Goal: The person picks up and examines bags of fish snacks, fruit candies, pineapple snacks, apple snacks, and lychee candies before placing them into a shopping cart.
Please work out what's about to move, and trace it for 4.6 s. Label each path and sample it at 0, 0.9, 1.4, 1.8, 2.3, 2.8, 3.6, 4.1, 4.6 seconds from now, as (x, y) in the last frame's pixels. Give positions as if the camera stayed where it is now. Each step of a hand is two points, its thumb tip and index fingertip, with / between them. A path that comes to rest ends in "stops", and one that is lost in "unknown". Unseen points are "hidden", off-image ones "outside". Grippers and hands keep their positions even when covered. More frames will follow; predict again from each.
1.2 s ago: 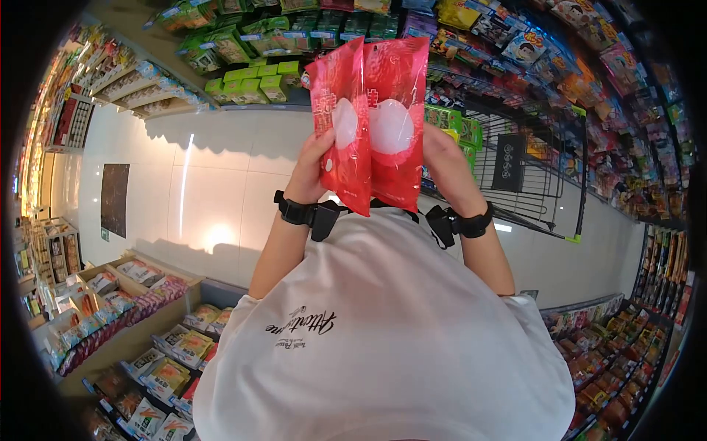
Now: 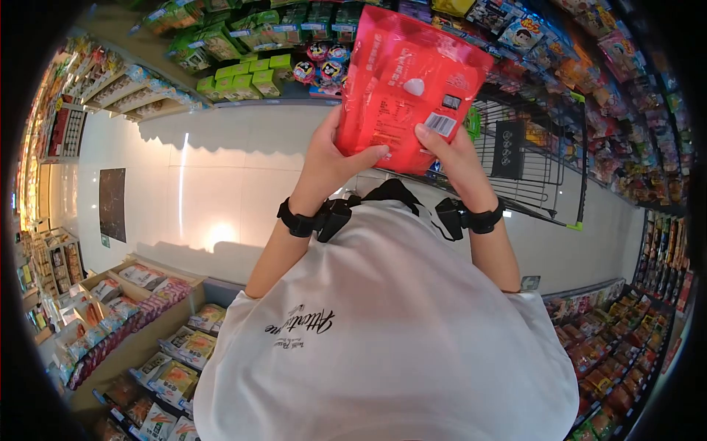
bunch of red lychee candy bags: (409, 94) (390, 98) (386, 81) (365, 84) (357, 80) (368, 110) (394, 156) (410, 121) (400, 156)
left hand: (386, 148)/(368, 103) (351, 114)/(348, 102) (335, 117)/(327, 91) (343, 116)/(338, 94) (324, 115)/(324, 96) (343, 113)/(349, 113) (380, 133)/(394, 155) (401, 114)/(396, 118) (393, 151)/(388, 154)
right hand: (417, 128)/(415, 110) (427, 109)/(418, 100) (441, 109)/(442, 93) (374, 113)/(394, 83) (392, 120)/(389, 88) (393, 126)/(395, 106) (424, 160)/(421, 150) (427, 115)/(422, 120) (415, 156)/(414, 161)

